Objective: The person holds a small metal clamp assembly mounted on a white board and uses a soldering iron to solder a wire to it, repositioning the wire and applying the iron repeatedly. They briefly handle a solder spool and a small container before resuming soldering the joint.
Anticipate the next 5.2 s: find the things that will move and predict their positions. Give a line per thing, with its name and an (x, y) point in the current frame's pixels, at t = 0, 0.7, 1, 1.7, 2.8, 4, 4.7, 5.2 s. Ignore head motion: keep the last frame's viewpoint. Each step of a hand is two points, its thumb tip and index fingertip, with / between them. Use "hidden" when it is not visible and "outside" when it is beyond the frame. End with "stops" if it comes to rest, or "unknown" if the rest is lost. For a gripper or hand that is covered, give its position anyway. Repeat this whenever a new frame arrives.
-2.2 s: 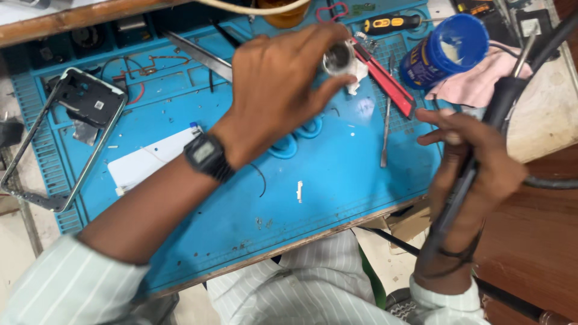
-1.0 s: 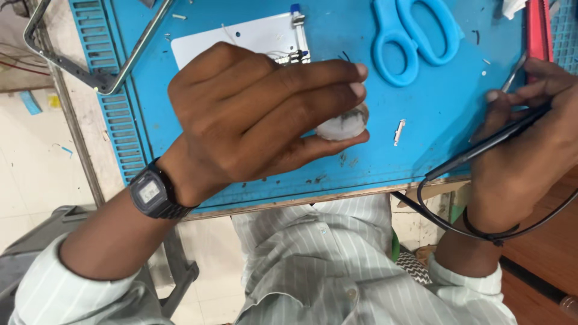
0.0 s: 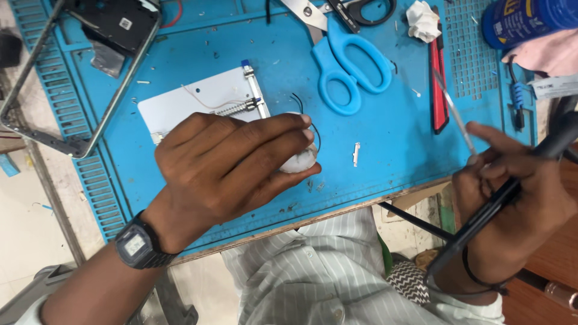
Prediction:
black soldering iron: (524, 178) (450, 206) (418, 190) (421, 196) (409, 154) (540, 145) (402, 151) (392, 147)
small white flux bottle: (295, 156) (277, 140) (275, 146) (271, 137) (233, 154) (424, 90) stops
thin metal spatula: (456, 117) (349, 175) (334, 165) (329, 163) (331, 127) (483, 92) (326, 122) (320, 117)
thin white wire: (206, 105) (206, 105) (206, 105) (206, 105) (206, 105) (206, 105) (220, 106) hidden
left hand: (316, 157)/(300, 134) (319, 159)/(302, 110) (318, 166)/(305, 121) (312, 168)/(276, 104) (261, 194)/(255, 139) (399, 112)/(425, 61) (245, 105)/(242, 97) (236, 99)/(236, 98)
right hand: (470, 163)/(493, 182) (385, 196)/(411, 221) (365, 185)/(375, 204) (359, 186)/(379, 208) (368, 150)/(390, 153) (493, 127)/(515, 142) (365, 138)/(377, 145) (358, 131)/(367, 139)

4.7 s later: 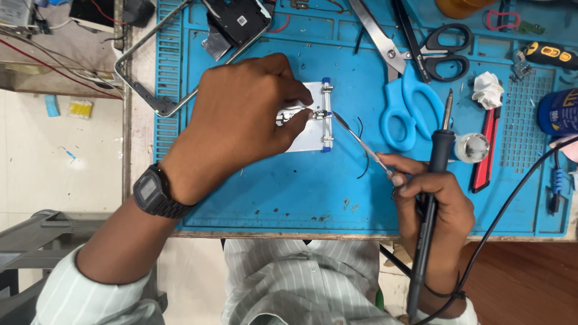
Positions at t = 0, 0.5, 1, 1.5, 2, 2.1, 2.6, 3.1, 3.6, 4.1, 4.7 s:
black soldering iron: (432, 199) (424, 192) (421, 190) (422, 190) stops
right hand: (399, 176)/(409, 186) (394, 169)/(402, 178) (391, 169)/(399, 179) (391, 171)/(399, 181) (397, 173)/(405, 182) (397, 174)/(405, 183) (393, 173)/(401, 183) (395, 173)/(403, 181) (394, 174)/(402, 183) stops

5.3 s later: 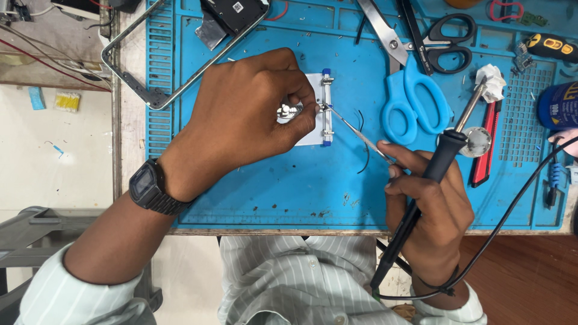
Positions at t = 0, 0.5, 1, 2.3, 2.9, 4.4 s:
black soldering iron: (427, 188) (426, 188) (424, 190) (552, 196) (551, 209) (456, 140)
thin metal spatula: (368, 142) (366, 142) (366, 142) (533, 109) (510, 116) (510, 116)
right hand: (391, 167)/(398, 182) (392, 168)/(398, 182) (392, 166)/(397, 182) (546, 167)/(542, 172) (524, 168)/(536, 176) (410, 116)/(410, 124)

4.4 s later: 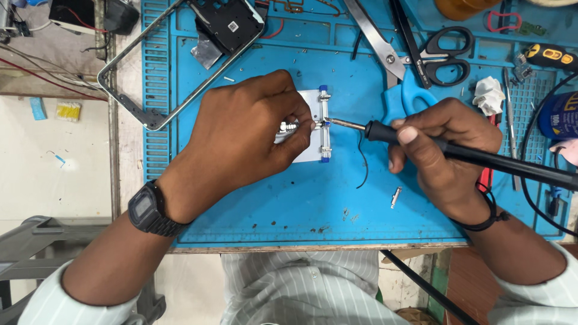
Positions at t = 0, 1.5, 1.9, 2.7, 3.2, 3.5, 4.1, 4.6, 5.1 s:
black soldering iron: (456, 152) (450, 153) (450, 153) (451, 151) (453, 150) (454, 151) (455, 150) (464, 154) (486, 186)
white board with metal clamp: (300, 126) (300, 126) (300, 126) (300, 126) (300, 126) (300, 126) (289, 125) (293, 131) (319, 143)
thin white wire: hidden hidden hidden hidden hidden (290, 132) (288, 134) (306, 148) (327, 165)
left hand: (302, 128)/(300, 122) (301, 126)/(299, 122) (302, 125)/(300, 121) (303, 127)/(301, 123) (304, 128)/(301, 124) (307, 132)/(299, 123) (299, 158)/(294, 86) (296, 164)/(295, 88) (294, 140)/(312, 113)
right hand: (409, 128)/(409, 135) (397, 129)/(399, 132) (398, 129)/(399, 133) (405, 127)/(405, 135) (412, 125)/(414, 135) (415, 125)/(416, 134) (420, 126)/(422, 127) (433, 129)/(436, 128) (464, 174)/(460, 164)

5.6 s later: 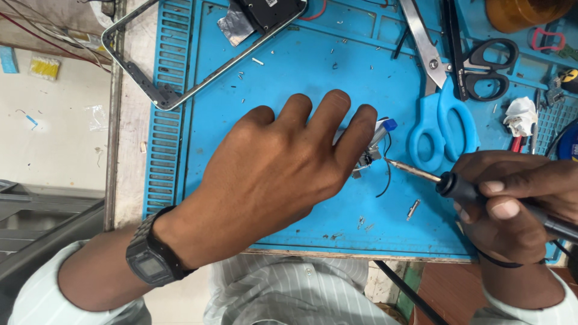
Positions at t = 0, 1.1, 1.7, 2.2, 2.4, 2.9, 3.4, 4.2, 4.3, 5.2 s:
black soldering iron: (510, 208) outside (560, 154) (523, 158) (506, 171) (471, 157) (465, 151) stops
white board with metal clamp: (366, 147) (339, 146) (318, 147) (310, 112) (321, 115) (363, 122) stops
thin white wire: (361, 168) (330, 164) (312, 178) (301, 146) (315, 151) hidden hidden hidden hidden hidden
left hand: (342, 137)/(342, 110) (303, 130)/(309, 112) (301, 153)/(323, 103) (321, 105)/(313, 86) (348, 109)/(357, 74) (405, 85)/(386, 72) (430, 130)/(391, 81) (439, 163)/(391, 83) (437, 164)/(388, 83) (428, 157)/(387, 84)
right hand: (498, 201)/(481, 211) outside/(566, 145) (544, 152)/(538, 144) (516, 156)/(500, 148) (484, 165)/(474, 154) (423, 147)/(420, 139) (418, 143)/(415, 140) (414, 144)/(414, 138) (412, 145)/(414, 138) (418, 146)/(416, 145)

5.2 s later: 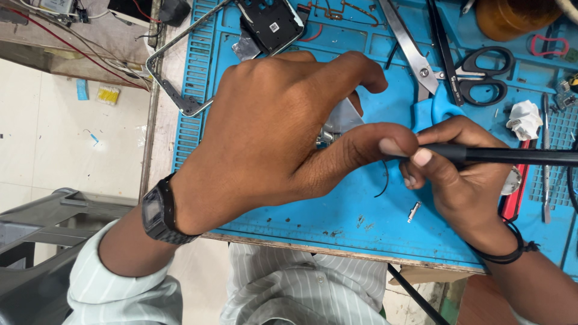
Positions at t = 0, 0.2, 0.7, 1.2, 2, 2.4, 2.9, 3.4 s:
black soldering iron: (470, 155) (470, 156) (470, 160) (471, 162) (469, 163) (471, 164) (544, 185) (491, 192)
white board with metal clamp: (341, 121) (339, 118) (329, 111) (321, 107) (318, 104) (314, 97) (307, 146) (304, 154)
thin white wire: hidden hidden hidden hidden hidden hidden (317, 153) (307, 166)
left hand: (402, 148)/(367, 87) (399, 139)/(362, 87) (394, 128)/(359, 77) (389, 115)/(352, 73) (387, 110)/(349, 70) (355, 70)/(346, 56) (289, 97)/(297, 93) (310, 177)/(297, 121)
right hand: (419, 150)/(420, 150) (423, 150)/(422, 152) (419, 153)/(417, 152) (422, 154)/(420, 153) (418, 155)/(417, 153) (424, 156)/(423, 154) (523, 186)/(519, 172) (433, 173)/(452, 163)

